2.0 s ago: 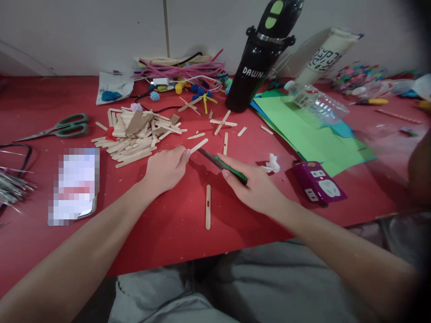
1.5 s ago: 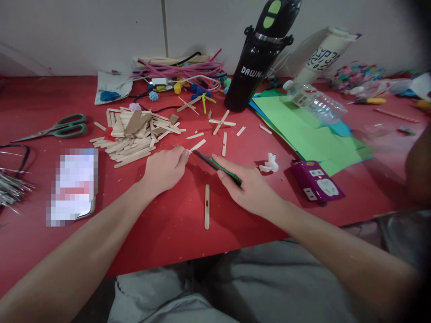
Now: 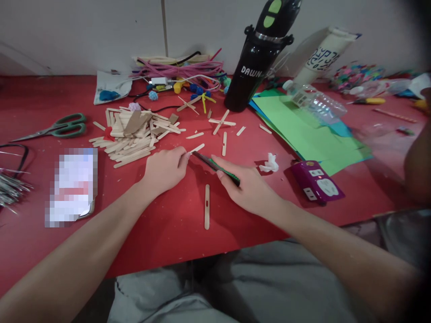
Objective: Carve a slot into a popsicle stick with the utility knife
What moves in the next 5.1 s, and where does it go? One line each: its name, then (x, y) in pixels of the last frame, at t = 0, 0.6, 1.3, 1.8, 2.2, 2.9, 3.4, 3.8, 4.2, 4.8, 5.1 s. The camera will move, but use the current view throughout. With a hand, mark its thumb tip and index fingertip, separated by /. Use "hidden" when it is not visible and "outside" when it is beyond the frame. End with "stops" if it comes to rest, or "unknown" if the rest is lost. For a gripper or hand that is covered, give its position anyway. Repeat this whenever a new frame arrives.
wooden popsicle stick: (193, 152) (192, 152) (193, 151) (193, 152) (192, 152) (192, 151) (192, 151) (191, 154) (186, 157) (188, 165) (188, 164)
left hand: (188, 155)/(183, 162) (189, 154)/(183, 161) (188, 155)/(183, 161) (188, 155)/(182, 163) (188, 155)/(182, 163) (187, 155)/(182, 162) (188, 155)/(183, 162) (190, 150)/(181, 165) (182, 139)/(172, 158) (185, 145)/(170, 159) (185, 144)/(170, 158)

